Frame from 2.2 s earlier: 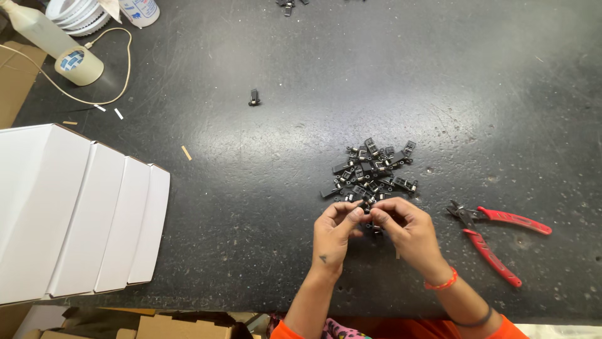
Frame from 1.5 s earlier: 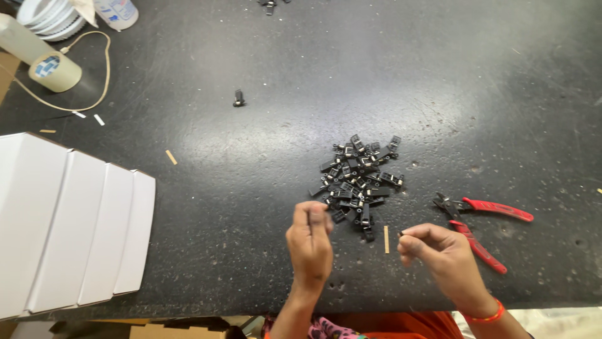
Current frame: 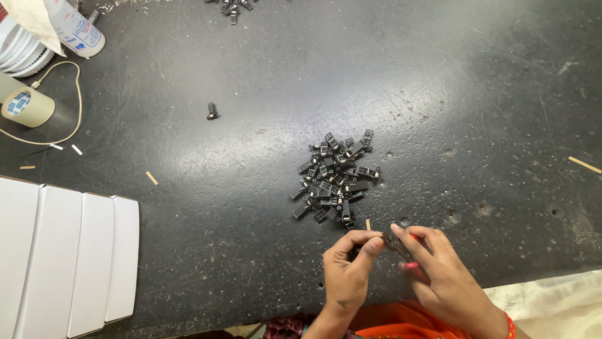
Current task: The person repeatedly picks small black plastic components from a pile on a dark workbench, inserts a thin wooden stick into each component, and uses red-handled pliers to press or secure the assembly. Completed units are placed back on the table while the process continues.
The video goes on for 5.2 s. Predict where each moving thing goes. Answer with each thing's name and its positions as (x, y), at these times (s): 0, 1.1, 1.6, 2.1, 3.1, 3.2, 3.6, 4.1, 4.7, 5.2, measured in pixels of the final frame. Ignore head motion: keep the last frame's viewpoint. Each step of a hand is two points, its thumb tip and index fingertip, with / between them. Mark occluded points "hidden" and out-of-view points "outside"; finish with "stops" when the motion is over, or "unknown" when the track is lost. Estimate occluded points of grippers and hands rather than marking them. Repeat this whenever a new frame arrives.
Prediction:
red-handled pliers: (414, 256) (458, 209) stops
black plastic clip: (362, 248) (368, 246) (341, 256) (336, 250) (327, 222) (274, 179) (234, 112) stops
black plastic clip: (299, 192) (299, 192) (299, 192) (299, 192) (299, 192) (299, 192) (299, 192) (307, 203) (314, 239) (361, 252)
left hand: (377, 241)/(380, 238) (367, 235)/(377, 235) (329, 230)/(341, 214) (335, 246)/(334, 234) (325, 226)/(324, 218) (277, 182)/(276, 171) (295, 183)/(287, 174) (314, 213)/(308, 195) (300, 225)/(317, 225) (377, 243)/(378, 234)
right hand: (407, 271)/(393, 228) (397, 236)/(393, 216) (362, 262)/(363, 253) (362, 247)/(359, 237) (353, 222)/(347, 218) (360, 210)/(354, 202) (380, 211)/(377, 203) (362, 216)/(358, 209) (388, 235)/(381, 237) (406, 253)/(398, 238)

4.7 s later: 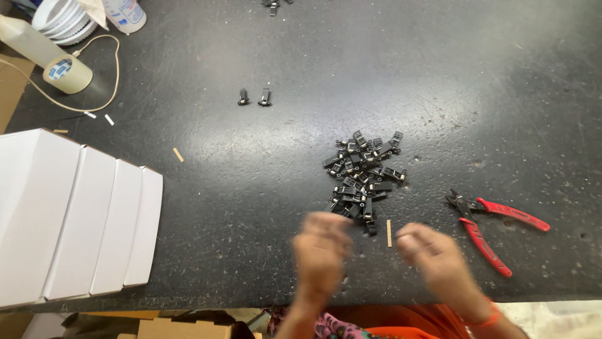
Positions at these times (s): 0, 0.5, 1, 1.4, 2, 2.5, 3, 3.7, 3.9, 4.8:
red-handled pliers: (484, 218) (484, 218) (466, 240) (440, 266) (456, 267) (485, 217) stops
black plastic clip: (337, 231) (382, 249) (377, 255) (385, 252) (389, 248) (388, 255) (363, 250) (364, 243) stops
left hand: (325, 215)/(340, 218) (402, 241)/(403, 232) (397, 248)/(399, 240) (405, 250)/(407, 246) (414, 243)/(416, 240) (393, 239)/(400, 242) (350, 230)/(365, 215) (359, 243)/(356, 228) (364, 249)/(360, 232) (358, 243)/(355, 227)
right hand: (409, 237)/(401, 238) (426, 256)/(418, 241) (460, 255)/(458, 216) (445, 280)/(425, 235) (444, 274)/(434, 242) (407, 252)/(401, 235) (373, 265)/(373, 257) (383, 244)/(382, 235) (385, 246)/(382, 240) (383, 241)/(376, 232)

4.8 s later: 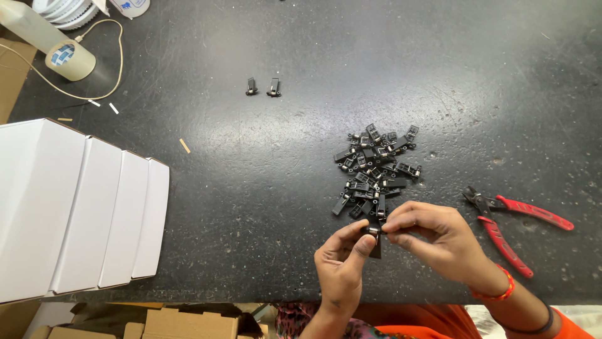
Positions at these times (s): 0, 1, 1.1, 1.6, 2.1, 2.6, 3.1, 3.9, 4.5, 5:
red-handled pliers: (504, 216) (504, 216) (504, 216) (504, 216) (504, 216) (504, 216) (504, 216) (472, 247) (441, 272) (451, 252)
black plastic clip: (374, 239) (378, 242) (376, 245) (293, 143) (235, 75) stops
black plastic clip: (343, 155) (343, 155) (343, 155) (343, 155) (340, 160) (367, 228) (389, 246) (386, 247) (398, 242) (395, 243)
left hand: (368, 240)/(365, 223) (375, 246)/(366, 230) (375, 248)/(364, 233) (292, 144)/(292, 137) (347, 164)/(339, 156) (375, 225)/(375, 218) (400, 235)/(403, 232) (410, 242)/(410, 233) (415, 234)/(418, 226) (415, 236)/(417, 228)
right hand: (395, 238)/(387, 230) (398, 240)/(398, 236) (397, 243)/(397, 239) (411, 187)/(405, 176) (417, 200)/(414, 191) (379, 239)/(380, 232) (423, 243)/(413, 247) (466, 260)/(455, 222) (436, 277)/(419, 242) (437, 266)/(432, 223)

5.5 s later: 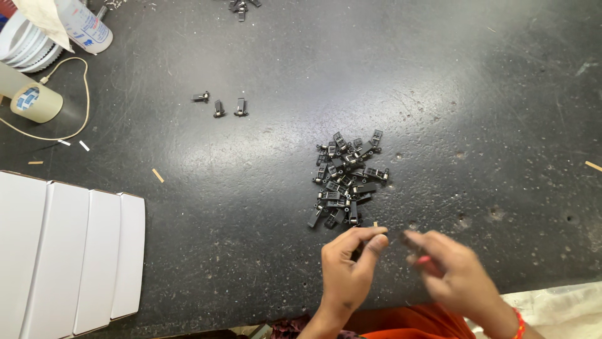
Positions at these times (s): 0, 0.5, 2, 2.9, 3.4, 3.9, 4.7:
red-handled pliers: (428, 254) (467, 201) stops
black plastic clip: (359, 249) (365, 255) (340, 246) (339, 229) (216, 122) stops
black plastic clip: (320, 174) (320, 174) (320, 174) (320, 174) (320, 174) (289, 200) (340, 249)
left hand: (381, 237)/(383, 230) (367, 246)/(376, 247) (337, 248)/(331, 232) (336, 235)/(330, 227) (277, 143)/(275, 137) (301, 202)/(290, 181) (355, 241)/(355, 243)
right hand: (416, 264)/(403, 234) (381, 253)/(376, 240) (368, 244)/(372, 236) (356, 224)/(358, 217) (398, 214)/(400, 204) (386, 215)/(386, 208) (360, 255)/(358, 253)

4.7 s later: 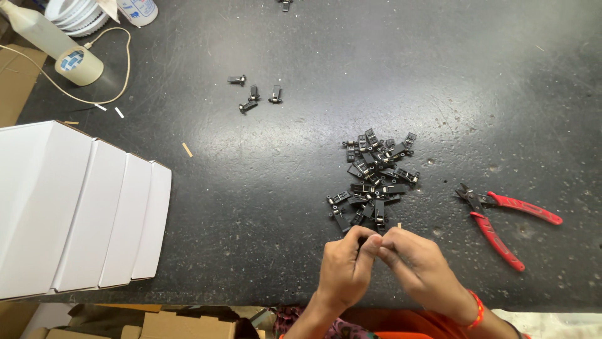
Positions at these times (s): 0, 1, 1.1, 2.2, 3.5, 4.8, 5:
red-handled pliers: (496, 212) (480, 222) (472, 237) (496, 222) stops
black plastic clip: (365, 243) (373, 256) (373, 255) (382, 254) (369, 249) (261, 93) (261, 93)
left hand: (378, 238)/(377, 240) (395, 249)/(395, 237) (395, 247)/(397, 236) (402, 248)/(407, 242) (364, 245)/(362, 231) (314, 196)/(329, 188) (330, 207)/(332, 199)
right hand: (382, 253)/(379, 250) (476, 240)/(480, 204) (465, 254)/(459, 216) (470, 234)/(483, 203) (389, 252)/(383, 243) (415, 215)/(412, 205) (411, 216)/(407, 207)

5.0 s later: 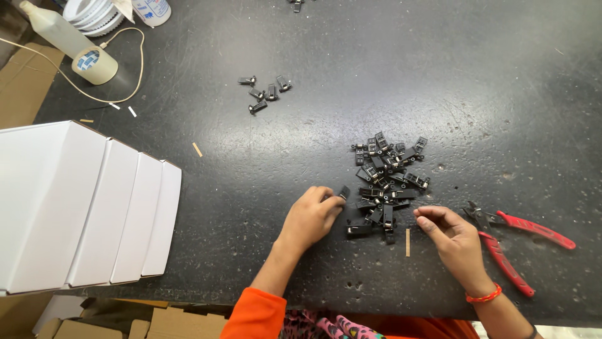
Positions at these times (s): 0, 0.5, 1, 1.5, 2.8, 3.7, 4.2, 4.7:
red-handled pliers: (504, 232) (504, 232) (504, 232) (504, 232) (449, 273) (509, 233) stops
black plastic clip: (340, 196) (363, 247) (308, 233) (395, 265) (389, 257) (388, 258) (375, 256) (373, 250)
left hand: (339, 209)/(341, 201) (379, 244)/(377, 243) (302, 211)/(319, 218) (418, 262)/(422, 252) (414, 252)/(417, 249) (407, 252)/(406, 247) (369, 238)/(375, 220) (371, 241)/(367, 230)
right hand: (423, 221)/(419, 211) (384, 258)/(383, 246) (423, 264)/(422, 270) (430, 265)/(410, 265) (446, 287)/(430, 244) (428, 264)/(421, 247) (389, 267)/(390, 260) (397, 254)/(389, 247)

